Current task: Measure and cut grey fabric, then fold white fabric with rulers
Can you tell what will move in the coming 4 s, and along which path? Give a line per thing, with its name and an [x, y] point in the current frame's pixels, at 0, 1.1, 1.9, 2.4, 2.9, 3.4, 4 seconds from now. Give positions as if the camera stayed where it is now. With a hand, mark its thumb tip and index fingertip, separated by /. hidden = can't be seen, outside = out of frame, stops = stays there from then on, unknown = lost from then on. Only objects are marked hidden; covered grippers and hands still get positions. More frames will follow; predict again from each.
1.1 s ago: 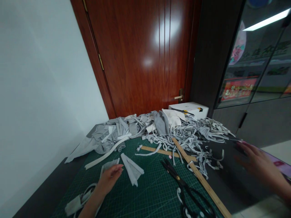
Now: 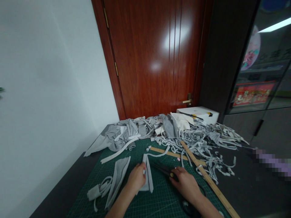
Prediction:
triangular grey fabric piece: [147, 177] [149, 187] stops
grey fabric piece with curled edges: [118, 177] [118, 177] [118, 177] [124, 167] [118, 174] [118, 169] [146, 184]
black tailor scissors: [176, 178] [191, 172] [185, 181] [182, 185] [192, 185] stops
pink tailor's chalk: hidden [178, 170] [178, 170] [178, 170] [177, 169] [178, 169] [175, 163]
small grey fabric strip: hidden [179, 178] [90, 172] [87, 176] stops
tangle of grey fabric offcuts: [99, 191] [99, 191] [99, 191] [99, 191] [99, 191] [118, 178] [118, 177]
left hand: [140, 176]/[146, 172] [174, 176]/[176, 176] [87, 176]/[86, 181] [121, 175]/[119, 169] [114, 173]/[114, 168] [115, 163]/[116, 163] [142, 167]/[144, 167]
right hand: [174, 177]/[172, 175] [180, 165]/[186, 172] [183, 181]/[181, 180] [181, 187]/[179, 186] [179, 168]/[178, 164] [179, 172]/[177, 168] [175, 166]/[173, 164]

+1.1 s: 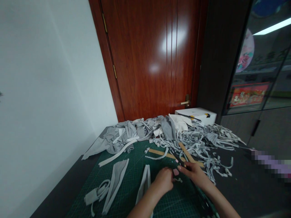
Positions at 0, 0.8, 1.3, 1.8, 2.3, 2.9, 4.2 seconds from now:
grey fabric piece with curled edges: [116, 180] [116, 180] [120, 172] [114, 179] [113, 173] [141, 187] [151, 202]
black tailor scissors: [189, 174] [183, 183] [180, 187] [190, 187] stops
pink tailor's chalk: [176, 172] [176, 172] [176, 172] [176, 171] [176, 171] [173, 165] hidden
small grey fabric strip: [177, 180] [88, 176] [85, 180] stops
tangle of grey fabric offcuts: [97, 194] [97, 194] [97, 194] [97, 194] [116, 182] [115, 180] [100, 176]
left hand: [172, 179]/[175, 179] [85, 179]/[84, 185] [119, 178]/[117, 172] [112, 177]/[113, 171] [113, 166]/[114, 166] [140, 170]/[142, 170] [137, 176]/[143, 172]
right hand: [178, 167]/[184, 174] [181, 184]/[180, 182] [180, 190]/[177, 189] [178, 170]/[176, 166] [178, 174]/[176, 170] [173, 168]/[171, 166] [163, 212]/[156, 202]

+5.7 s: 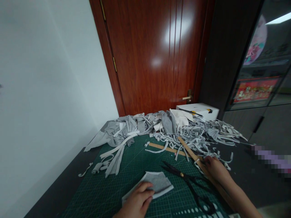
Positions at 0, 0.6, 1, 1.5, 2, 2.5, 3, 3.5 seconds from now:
grey fabric piece with curled edges: [152, 185] [154, 187] [158, 187] [160, 188] stops
wooden ruler: [204, 170] [203, 164] [214, 156] [213, 151] [223, 158] [209, 160] [205, 156] [233, 140]
thin grey fabric strands: [197, 162] [197, 162] [205, 161] [204, 160] [199, 159] [189, 159] [177, 153] [210, 160]
left hand: [150, 199]/[157, 196] outside/[162, 205] outside/[168, 198] [159, 198]/[164, 186] [154, 190]/[159, 194] [157, 187]/[163, 185] [176, 146]/[175, 151] [210, 157]/[211, 159]
right hand: [208, 160]/[204, 161] [201, 165]/[200, 163] [212, 157]/[204, 148] [215, 153]/[199, 148] [208, 151]/[213, 157] [199, 155]/[188, 150] [192, 149]/[185, 139] [238, 154]/[237, 146]

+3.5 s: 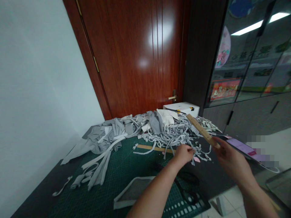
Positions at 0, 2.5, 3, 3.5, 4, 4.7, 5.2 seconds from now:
grey fabric piece with curled edges: [135, 191] outside outside outside outside [125, 217] [126, 211]
wooden ruler: [207, 136] [135, 208] [134, 208] [133, 216] [129, 204] [132, 191] [130, 187]
right hand: [214, 147]/[213, 140] [135, 214]/[129, 196] outside/[132, 201] outside/[134, 201] outside/[132, 203] outside outside

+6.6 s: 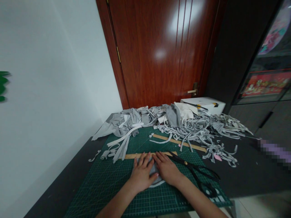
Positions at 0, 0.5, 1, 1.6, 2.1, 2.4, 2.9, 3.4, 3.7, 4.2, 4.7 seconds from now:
grey fabric piece with curled edges: [154, 171] [155, 172] [153, 173] [152, 173] [147, 174] [146, 175] [150, 172] [157, 170] [158, 173] [160, 176] [159, 176]
left hand: [156, 175]/[155, 159] [155, 176]/[155, 160] [157, 183]/[158, 169] [155, 188]/[158, 173] [155, 212]/[154, 190] outside/[153, 198] [145, 168]/[152, 159] [143, 170]/[149, 159] [150, 170]/[150, 159] [153, 180]/[152, 160] [151, 184]/[151, 160]

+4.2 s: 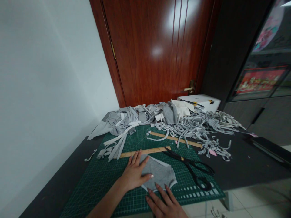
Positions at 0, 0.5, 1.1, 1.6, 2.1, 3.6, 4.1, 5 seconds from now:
grey fabric piece with curled edges: [157, 173] [156, 173] [149, 170] [146, 173] [194, 108] hidden hidden hidden
large grey fabric piece: [169, 113] [169, 113] [169, 113] [169, 113] [169, 113] [159, 129] [146, 152] [142, 165]
left hand: [150, 177]/[149, 157] [149, 181]/[148, 158] [149, 179]/[148, 156] [141, 160]/[143, 150] [113, 146]/[118, 141] [137, 135]/[137, 129] [129, 155]/[134, 148] [125, 162]/[125, 159]
right hand: [154, 209]/[145, 200] [158, 217]/[150, 202] [156, 169]/[151, 159] [159, 171]/[152, 170] [198, 107]/[196, 105] [165, 118]/[168, 121] [185, 131]/[180, 124] [147, 187]/[141, 182]

